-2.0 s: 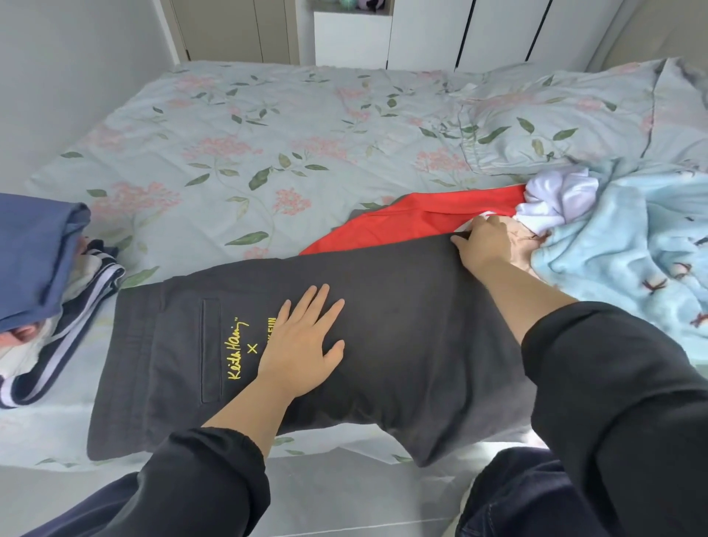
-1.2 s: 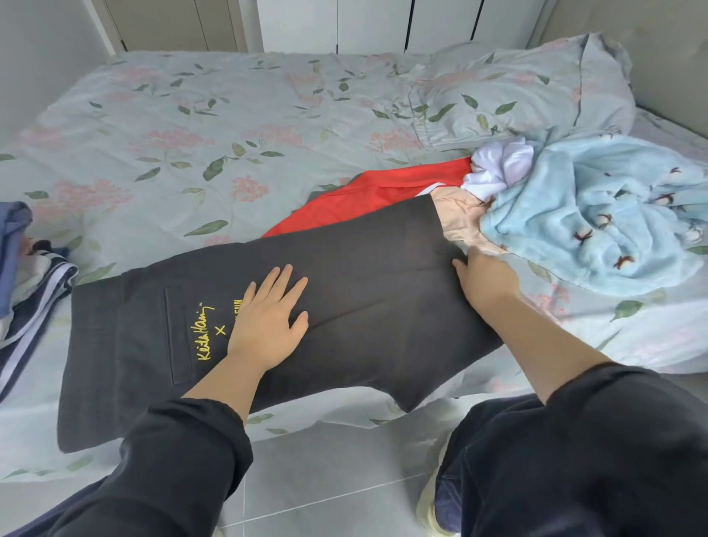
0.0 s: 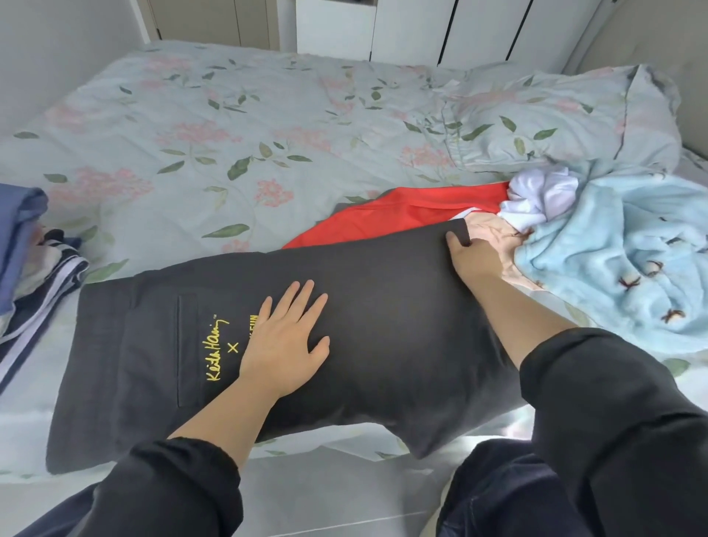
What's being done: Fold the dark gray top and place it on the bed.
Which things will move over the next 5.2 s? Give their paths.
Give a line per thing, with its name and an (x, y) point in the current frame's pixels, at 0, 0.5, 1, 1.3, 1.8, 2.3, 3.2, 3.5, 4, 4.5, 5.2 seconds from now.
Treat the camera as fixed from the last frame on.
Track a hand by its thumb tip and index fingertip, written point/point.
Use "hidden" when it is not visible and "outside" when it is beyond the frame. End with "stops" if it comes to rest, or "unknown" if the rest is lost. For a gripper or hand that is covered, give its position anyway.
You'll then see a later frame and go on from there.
dark gray garment with yellow lettering: (315, 343) (318, 340) (315, 340) (327, 339) (320, 338) (323, 334) (386, 330) (389, 329) (391, 333) (355, 325) (348, 341)
left hand: (325, 331)/(322, 289) (324, 332)/(324, 291) (326, 332)/(319, 286) (324, 329)/(316, 285) (209, 298)/(194, 268) (108, 329)/(58, 330) (317, 319)/(311, 284) (312, 335)/(309, 295) (260, 317)/(241, 315) (218, 298)/(219, 262) (336, 291)/(335, 250)
right hand: (452, 234)/(465, 250) (478, 216)/(482, 230) (378, 306)/(376, 280) (374, 274)/(384, 245) (362, 297)/(367, 267) (328, 318)/(338, 287) (393, 288)/(370, 293) (332, 316)/(338, 316) (343, 340)/(350, 285) (287, 330)/(297, 299) (409, 285)/(381, 300)

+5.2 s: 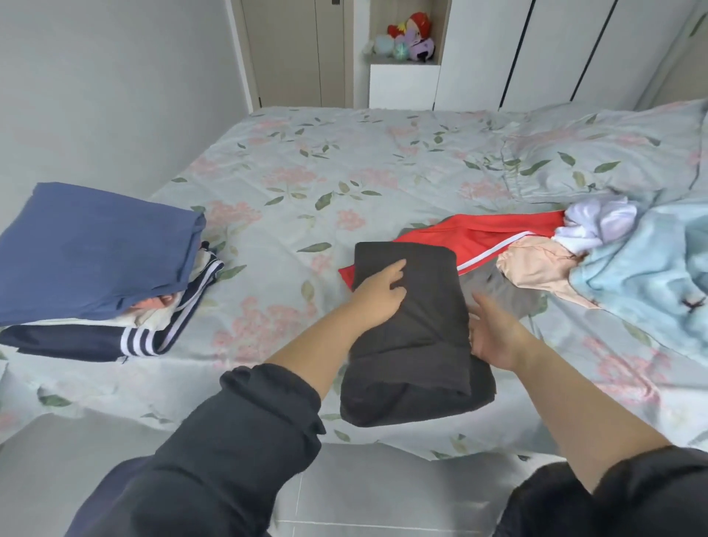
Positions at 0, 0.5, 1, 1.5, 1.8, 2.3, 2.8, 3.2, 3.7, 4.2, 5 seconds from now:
dark gray garment with yellow lettering: (412, 332) (405, 331) (408, 323) (410, 319) (409, 316) (409, 317) (406, 322) (409, 320) (425, 287) (367, 277) (158, 246)
left hand: (404, 288)/(404, 259) (379, 323)/(351, 297) (371, 337)/(373, 339) (369, 340)/(370, 339) (367, 340)/(368, 338) (367, 337)/(367, 335) (385, 354)/(383, 356) (408, 373)/(403, 381) (395, 272)/(420, 187) (253, 283)/(269, 265) outside
right hand: (465, 290)/(440, 303) (443, 310)/(442, 296) (381, 393)/(381, 368) (387, 409)/(369, 402) (382, 431)/(392, 439) (406, 387)/(401, 387) (440, 340)/(467, 326) (451, 347)/(446, 344) (480, 255)/(428, 251) (395, 222)/(354, 207) (137, 291)/(116, 255)

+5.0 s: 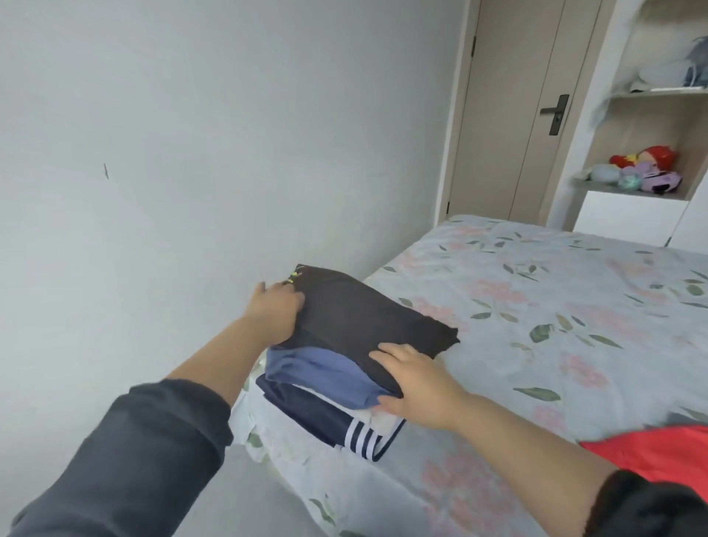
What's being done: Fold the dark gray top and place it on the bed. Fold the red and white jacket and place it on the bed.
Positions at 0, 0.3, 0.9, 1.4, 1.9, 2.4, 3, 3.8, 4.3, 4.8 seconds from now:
dark gray garment with yellow lettering: (356, 321) (355, 330) (342, 326) stops
red and white jacket: (664, 454) (664, 454) (664, 454) (664, 454) (664, 454) outside outside outside outside outside
left hand: (284, 314)/(298, 304) (345, 314)/(332, 285) (466, 368)/(457, 322) outside/(635, 481) (648, 536)/(633, 480) (658, 536)/(630, 476) (655, 513)/(604, 444) (654, 517)/(610, 451) outside/(634, 464) (583, 472)/(584, 425)
right hand: (381, 390)/(372, 348) (382, 339)/(388, 312) (498, 394)/(514, 354) outside outside outside (688, 518)/(652, 495) outside/(682, 458) outside outside

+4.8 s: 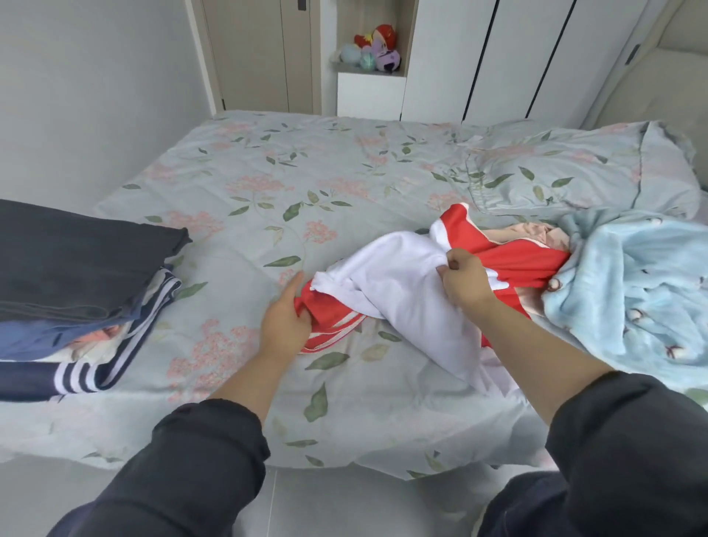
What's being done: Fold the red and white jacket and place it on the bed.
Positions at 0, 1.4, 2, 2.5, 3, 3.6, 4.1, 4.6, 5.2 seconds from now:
red and white jacket: (426, 288) (370, 352) (344, 384) (329, 394) (301, 390) (442, 272) (427, 269) (386, 374) (373, 357)
left hand: (300, 306)/(297, 271) (265, 345)/(270, 350) (360, 384)/(357, 327) (289, 266)/(305, 263) (253, 233)/(272, 233) outside outside (244, 227)/(255, 224) (343, 279)/(324, 243)
right hand: (443, 267)/(443, 271) (454, 356)/(431, 334) (418, 361)/(421, 320) (409, 356)/(406, 329) (366, 294)/(351, 286) outside outside (456, 191)/(454, 211) (394, 271)/(400, 241)

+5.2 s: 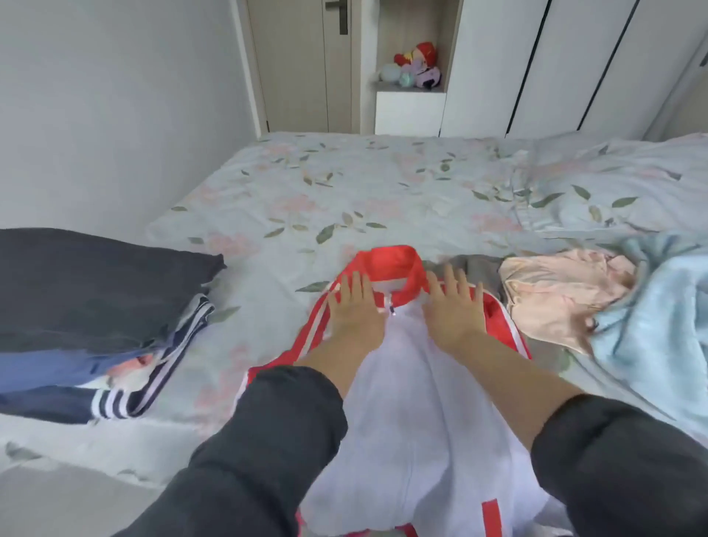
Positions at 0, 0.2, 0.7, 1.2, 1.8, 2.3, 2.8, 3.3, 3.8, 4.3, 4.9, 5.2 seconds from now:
red and white jacket: (404, 399) (394, 394) (400, 399) (400, 399) (406, 397) (402, 397) (400, 398) (393, 391) (403, 388) (398, 379) (419, 362) (410, 359)
left hand: (374, 310)/(355, 272) (377, 338)/(368, 313) (438, 367)/(428, 333) (450, 379)/(451, 340) (447, 369)/(443, 346) (532, 392)/(528, 354) (532, 394)/(528, 354) (525, 398)/(531, 363) (536, 394)/(538, 367) (542, 382)/(541, 357) (580, 357)/(582, 330) (580, 370)/(577, 339)
right hand: (428, 304)/(436, 271) (430, 340)/(436, 313) (534, 339)/(529, 350) (585, 272)/(590, 284) (599, 364)/(609, 397) (606, 387)/(602, 401) outside outside outside outside outside outside

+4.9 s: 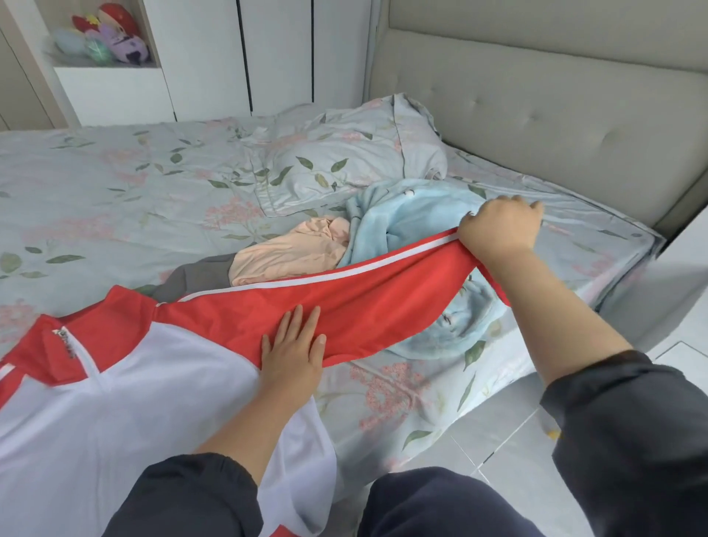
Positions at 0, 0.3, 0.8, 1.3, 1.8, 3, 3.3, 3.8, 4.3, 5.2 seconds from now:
red and white jacket: (127, 443) (124, 439) (135, 431) (143, 425) (148, 496) (123, 512) outside outside outside outside
left hand: (317, 333)/(315, 304) (323, 344)/(317, 312) (341, 365)/(348, 328) (341, 365)/(351, 326) (201, 434)/(205, 390) outside outside outside outside outside
right hand: (475, 214)/(486, 225) (460, 251)/(462, 223) (501, 280)/(498, 276) (480, 301)/(486, 271) (297, 363)/(310, 324) (60, 504)/(64, 447) (57, 498)/(53, 454) (10, 506)/(79, 521) (94, 477)/(60, 491) outside

